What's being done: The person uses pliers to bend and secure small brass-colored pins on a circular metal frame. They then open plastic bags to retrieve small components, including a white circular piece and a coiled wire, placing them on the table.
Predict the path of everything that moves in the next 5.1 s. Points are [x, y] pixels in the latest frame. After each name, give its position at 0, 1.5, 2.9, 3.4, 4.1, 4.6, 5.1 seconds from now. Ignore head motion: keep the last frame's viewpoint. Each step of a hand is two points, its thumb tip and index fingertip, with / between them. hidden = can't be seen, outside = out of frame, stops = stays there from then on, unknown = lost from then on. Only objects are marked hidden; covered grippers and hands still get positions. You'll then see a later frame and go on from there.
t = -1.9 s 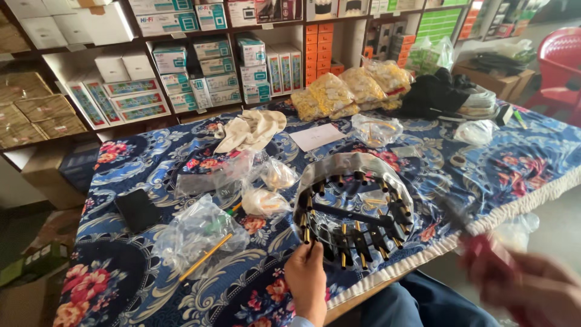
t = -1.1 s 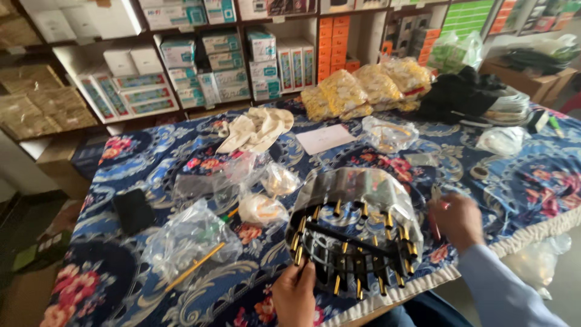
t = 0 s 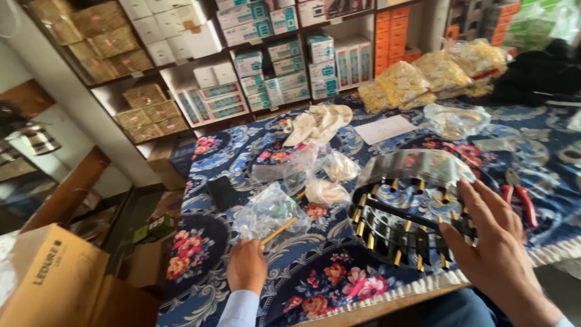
circular black metal frame with brass pins: [415, 209] [405, 204] [406, 202] [406, 201] [405, 201] [406, 201] [400, 199]
thin brass rod: [277, 233] [374, 264] [382, 252] [382, 247] [383, 245] stops
left hand: [262, 245]/[259, 247] [370, 279]/[365, 280] [383, 264]/[385, 258] [386, 256]/[386, 251] [384, 250]/[385, 249] [385, 248]/[385, 246] [383, 247]/[381, 244]
right hand: [445, 228]/[466, 181] [432, 223]/[444, 173] [440, 219]/[453, 171] [441, 220]/[454, 170] [438, 222]/[453, 171] [439, 221]/[456, 171] [456, 218]/[461, 167]

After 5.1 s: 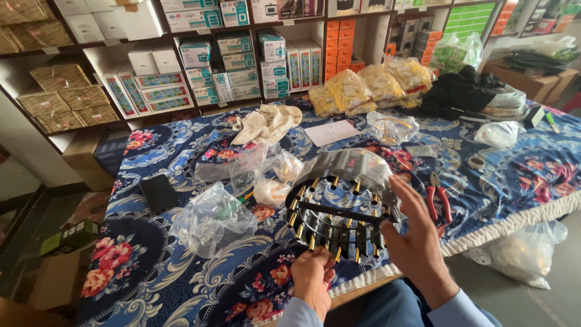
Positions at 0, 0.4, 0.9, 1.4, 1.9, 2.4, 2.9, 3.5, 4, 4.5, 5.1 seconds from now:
circular black metal frame with brass pins: [342, 204] [342, 205] [321, 194] [322, 196] [319, 195] [319, 196] [322, 193] [322, 189] stops
left hand: [326, 250]/[324, 247] [327, 249]/[325, 247] [315, 236]/[313, 236] [311, 238]/[310, 238] [308, 238]/[307, 237] [307, 240]/[307, 240] [308, 236]/[309, 235] [310, 229]/[309, 231] [307, 232]/[306, 227] stops
right hand: [387, 224]/[393, 178] [382, 219]/[397, 182] [357, 201]/[368, 163] [373, 225]/[373, 169] [406, 205]/[405, 196] [386, 210]/[390, 211] [389, 210]/[395, 210] [313, 227]/[315, 226] [309, 216]/[314, 217] stops

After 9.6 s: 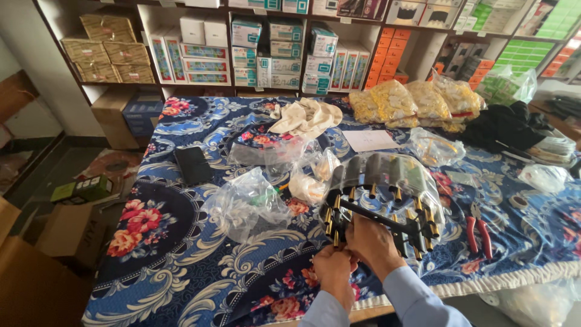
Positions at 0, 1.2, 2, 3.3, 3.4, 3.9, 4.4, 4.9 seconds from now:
circular black metal frame with brass pins: [381, 204] [372, 201] [374, 201] [371, 202] [371, 202] [365, 203] stops
right hand: [351, 225]/[357, 220] [347, 222]/[355, 220] [349, 228]/[352, 224] [352, 229]/[355, 225] [352, 232]/[351, 216] [354, 231]/[353, 221] [450, 256]/[436, 247] [461, 229]/[481, 228]

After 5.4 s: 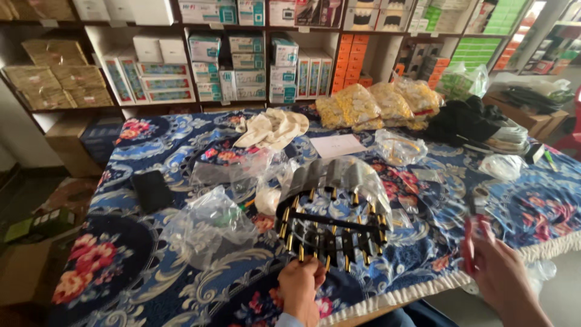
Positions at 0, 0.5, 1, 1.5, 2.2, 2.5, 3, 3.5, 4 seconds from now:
circular black metal frame with brass pins: [333, 213] [336, 213] [342, 214] [359, 221] stops
red-handled pliers: [474, 227] [371, 289] [346, 264] [351, 267] [345, 264] [344, 265] [331, 253] [349, 260] [344, 262]
left hand: [316, 256]/[317, 255] [317, 252]/[318, 252] [320, 253]/[320, 251] [321, 253]/[321, 256] [323, 253]/[321, 254] [323, 254]/[322, 256] [329, 258]/[326, 258] [322, 254]/[322, 255] [322, 253]/[321, 255]
right hand: [478, 233]/[468, 234] outside/[384, 298] [371, 312]/[359, 283] [365, 310]/[360, 278] [358, 305]/[352, 271] [358, 306]/[351, 275] [343, 289]/[347, 289] [367, 303]/[361, 281] [361, 299]/[354, 278]

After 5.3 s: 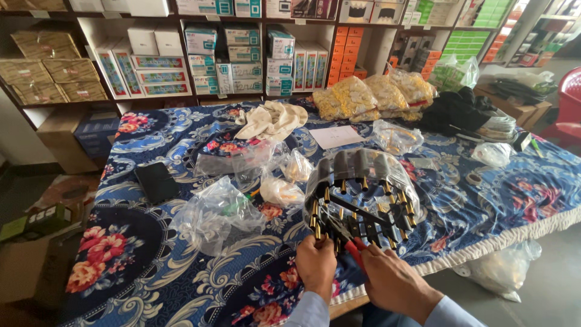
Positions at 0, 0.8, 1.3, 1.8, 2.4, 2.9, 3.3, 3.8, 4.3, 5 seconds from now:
circular black metal frame with brass pins: [361, 201] [356, 196] [362, 201] [360, 199] [359, 197] [354, 193] [359, 197] [353, 194] [351, 192] [356, 195]
red-handled pliers: [351, 243] [346, 239] [353, 242] [349, 242] [338, 241] [345, 240] [349, 241] [346, 241] [330, 226] [348, 239]
right hand: [370, 282]/[362, 257] [355, 266]/[359, 266] [367, 282]/[358, 254] [364, 284]/[358, 255] [342, 274]/[346, 255] [355, 272]/[356, 261] [367, 281]/[360, 257] [363, 280]/[361, 259] [340, 254]/[348, 267] [366, 278]/[361, 261]

